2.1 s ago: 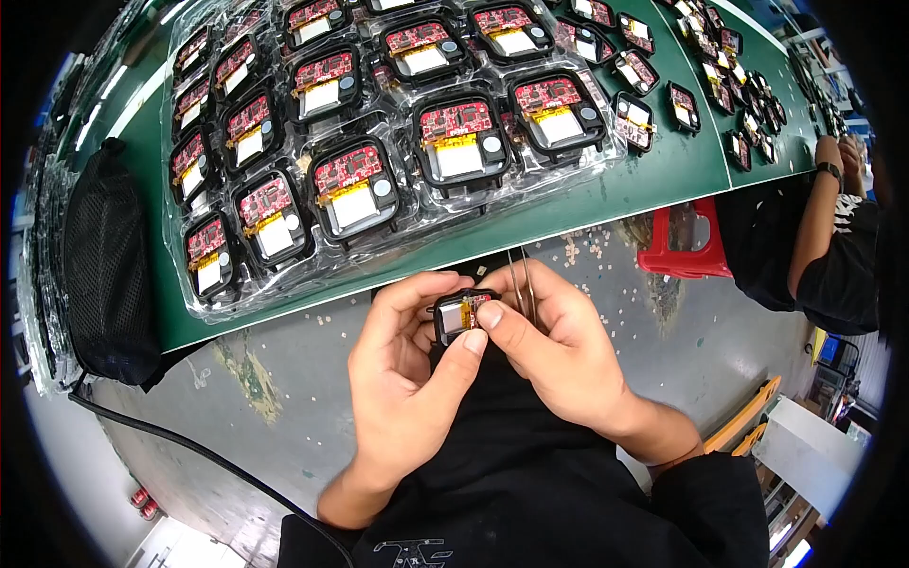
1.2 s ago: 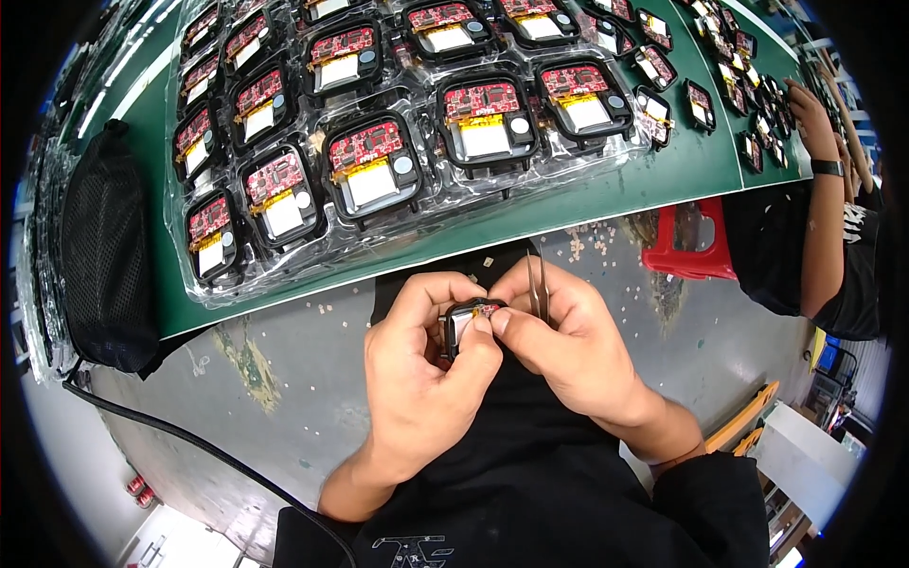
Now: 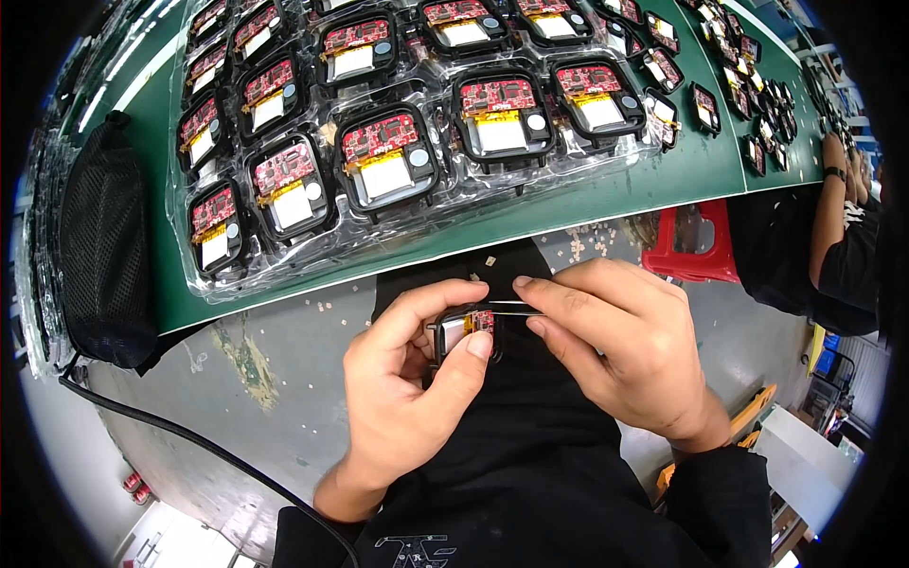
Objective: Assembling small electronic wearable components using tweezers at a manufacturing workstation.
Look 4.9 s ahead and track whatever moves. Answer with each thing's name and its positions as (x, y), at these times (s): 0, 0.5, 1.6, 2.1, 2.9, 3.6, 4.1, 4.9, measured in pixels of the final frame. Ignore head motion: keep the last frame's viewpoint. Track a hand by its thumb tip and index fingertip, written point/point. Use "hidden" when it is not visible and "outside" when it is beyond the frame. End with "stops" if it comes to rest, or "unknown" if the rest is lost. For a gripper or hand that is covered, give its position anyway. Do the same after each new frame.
black smartwatch case with red circuit board: (463, 334) (482, 322) (467, 332) (463, 343) (457, 327) stops
left hand: (485, 337)/(473, 280) (494, 345)/(483, 276) (499, 414)/(461, 277) (447, 410)/(466, 283) (454, 328)/(461, 269) stops
right hand: (544, 326)/(532, 287) (542, 321)/(530, 279) (537, 335)/(550, 304) (541, 329)/(548, 303) (533, 336)/(548, 312) (544, 332)/(550, 307) (543, 334)/(549, 309) (580, 328)/(571, 303)

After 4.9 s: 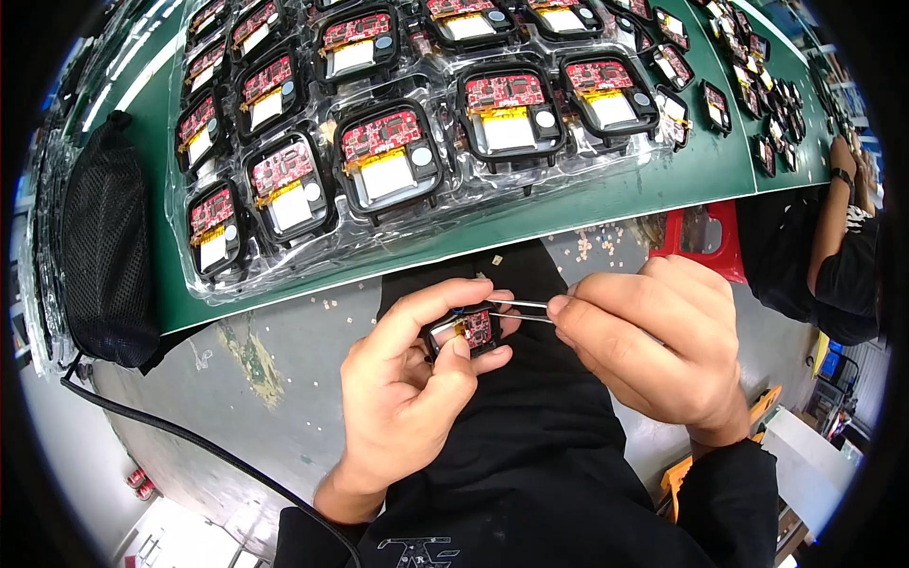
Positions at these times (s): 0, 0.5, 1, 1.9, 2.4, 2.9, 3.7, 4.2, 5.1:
black smartwatch case with red circuit board: (463, 331) (465, 332) (452, 339) (462, 357) (454, 356) (452, 356) (464, 357) (475, 361) (456, 359)
metal tweezers: (524, 310) (514, 312) (511, 327) (493, 346) (490, 344) (486, 344) (495, 345) (517, 329) (498, 377)
left hand: (460, 332)/(474, 282) (461, 336)/(475, 272) (478, 342)/(484, 285) (477, 348)/(476, 327) (473, 351)/(461, 308) (460, 355)/(456, 305) (479, 353)/(462, 291) (479, 385)/(466, 264) (516, 418)/(404, 300)
right hand: (586, 332)/(578, 307) (575, 341)/(561, 317) (559, 351)/(557, 325) (542, 367)/(530, 348) (551, 368)/(534, 343) (546, 369)/(531, 347) (554, 365)/(541, 338) (549, 340)/(551, 316) (515, 397)/(522, 361)

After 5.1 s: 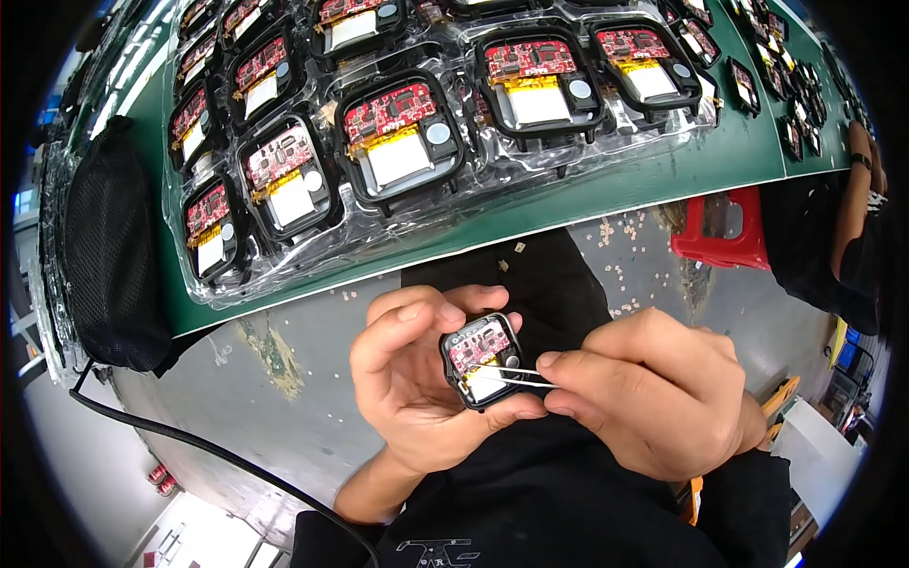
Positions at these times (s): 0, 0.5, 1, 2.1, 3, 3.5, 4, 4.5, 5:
black smartwatch case with red circuit board: (481, 359) (476, 369) (470, 367) (457, 354) (452, 357) (434, 374) (427, 374) (453, 347) (456, 371)
metal tweezers: (527, 378) (497, 403) (491, 404) (476, 391) (465, 396) (453, 401) (444, 402) (463, 377) (478, 391)
left hand: (545, 420)/(424, 296) (549, 394)/(362, 353) (562, 390)/(320, 370) (542, 371)/(329, 363) (533, 368)/(319, 362) (516, 398)/(282, 382) (509, 379)/(288, 384) (509, 406)/(332, 370) (429, 417)/(324, 349)
right hand: (545, 399)/(554, 361) (534, 411)/(545, 393) (544, 420)/(539, 397) (500, 416)/(510, 380) (495, 412)/(504, 385) (505, 400)/(505, 394) (480, 413)/(489, 401) (494, 406)/(500, 372) (512, 418)/(514, 384)

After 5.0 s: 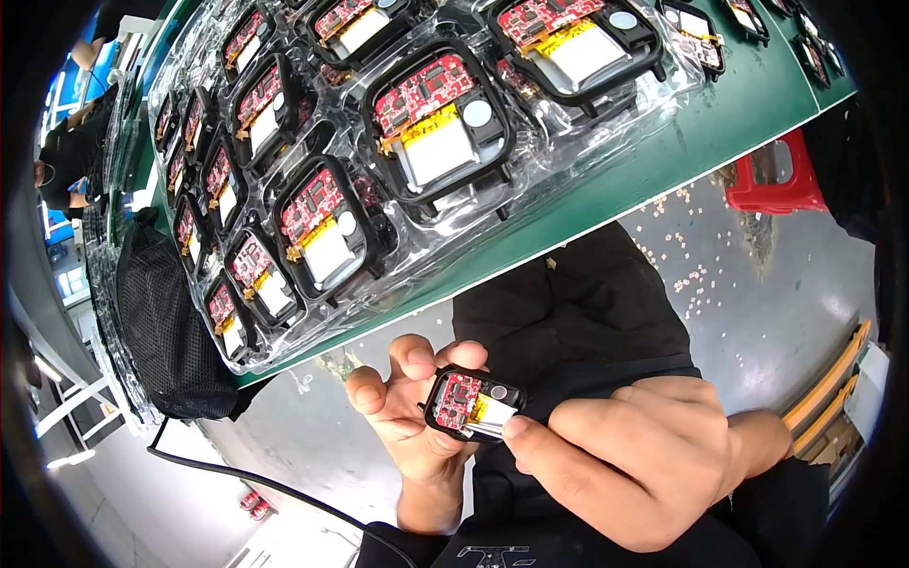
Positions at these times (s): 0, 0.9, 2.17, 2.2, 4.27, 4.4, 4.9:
metal tweezers: (487, 429) (485, 427) (494, 431) (494, 431) (508, 423) (511, 424) (526, 424)
left hand: (452, 450)/(348, 398) (460, 452)/(338, 387) (488, 445)/(324, 411) (487, 446)/(321, 408) (487, 434)/(336, 413) (482, 441)/(328, 399) (498, 439)/(340, 396)
right hand: (528, 450)/(519, 423) (519, 454)/(513, 423) (534, 438)/(530, 412) (535, 437)/(532, 413) (541, 449)/(538, 404) (543, 447)/(541, 406) (555, 453)/(559, 406)

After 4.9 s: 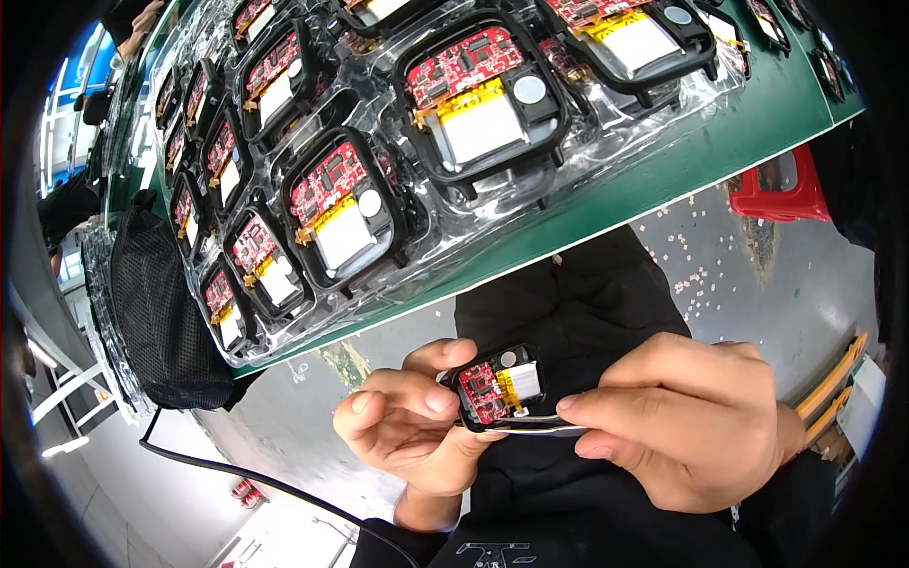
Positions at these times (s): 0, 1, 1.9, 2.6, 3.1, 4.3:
black smartwatch case with red circuit board: (496, 388) (541, 383) (537, 387) (518, 368) (515, 379) hidden
metal tweezers: (540, 425) (571, 406) (575, 410) (553, 405) (544, 411) (794, 371)
left hand: (508, 438)/(344, 392) (545, 415)/(520, 389) (542, 416)/(484, 375) (529, 407)/(443, 350) (524, 413)/(438, 364) unknown
right hand: (568, 454)/(574, 406) (604, 412)/(600, 385) (609, 425)/(610, 396) (587, 424)/(591, 409) (582, 423)/(584, 408) (813, 374)/(818, 341)

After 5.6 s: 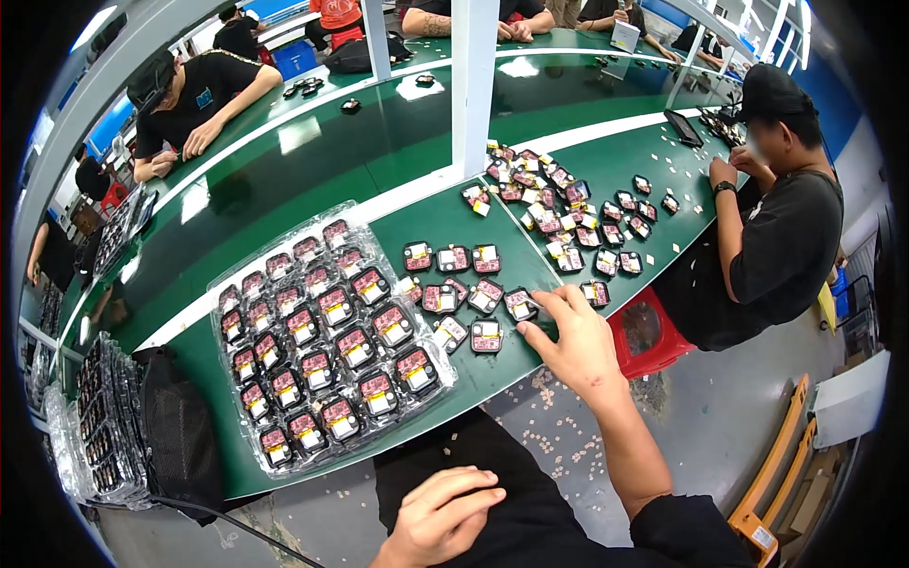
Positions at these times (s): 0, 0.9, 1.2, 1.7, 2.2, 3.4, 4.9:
metal tweezers: hidden (530, 399) (503, 422) (464, 450) (466, 454) (446, 464) (435, 457)
black smartwatch case with loose battery: hidden (486, 377) (442, 452) (423, 455) (426, 463) (409, 462) (409, 472)
left hand: (495, 498)/(499, 493) (451, 498)/(445, 469) (449, 481)/(433, 423) (387, 462)/(403, 419) (409, 482)/(405, 425) (425, 475)/(412, 457) (423, 475)/(402, 482)
right hand: (526, 328)/(541, 298) (476, 398)/(485, 345) (442, 466)/(440, 430) (447, 481)/(429, 427) (445, 488)/(431, 434) (474, 467)/(442, 439) (466, 463)/(453, 446)

